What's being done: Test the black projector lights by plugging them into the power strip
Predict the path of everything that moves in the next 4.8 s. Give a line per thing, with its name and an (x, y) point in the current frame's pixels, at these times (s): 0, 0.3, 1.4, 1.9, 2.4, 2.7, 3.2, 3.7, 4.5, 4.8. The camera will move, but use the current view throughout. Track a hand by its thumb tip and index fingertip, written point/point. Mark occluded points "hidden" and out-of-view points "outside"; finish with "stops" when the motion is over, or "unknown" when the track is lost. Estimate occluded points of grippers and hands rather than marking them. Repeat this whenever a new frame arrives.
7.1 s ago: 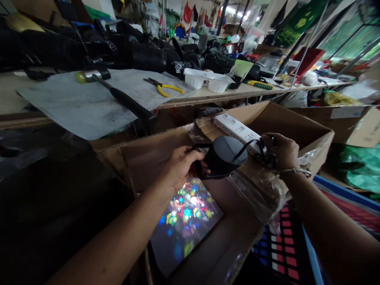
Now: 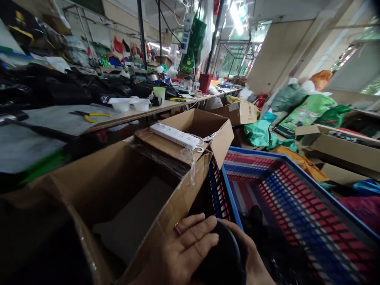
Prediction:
black projector light with cord: (221, 255) (211, 243) (209, 238) (197, 217) (181, 209) (151, 171) (147, 161) (148, 160) (151, 158) (152, 159)
left hand: (215, 280)/(216, 237) (197, 262)/(205, 240) (188, 253)/(203, 233) (191, 225)/(191, 213) (171, 200)/(165, 188) (125, 171)/(120, 169) (127, 163)/(123, 164) (130, 164)/(127, 162) stops
right hand: (223, 284)/(221, 223) (209, 258)/(213, 218) (211, 256)/(216, 221) (260, 250)/(251, 210) (260, 221)/(256, 217) (207, 148)/(207, 151) (180, 127)/(180, 131) (180, 126)/(181, 129) (178, 131)/(180, 132) (179, 132)/(180, 131)

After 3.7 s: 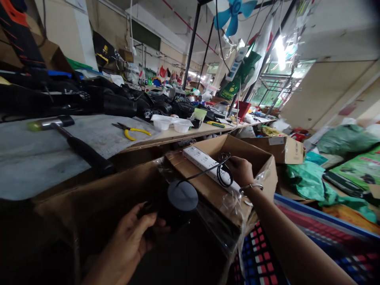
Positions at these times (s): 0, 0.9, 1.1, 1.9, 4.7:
left hand: (161, 214)/(156, 204) (159, 219)/(159, 209) (160, 219)/(157, 211) (155, 219)/(154, 209) unknown
right hand: (226, 160)/(224, 164) (221, 166)/(221, 165) stops

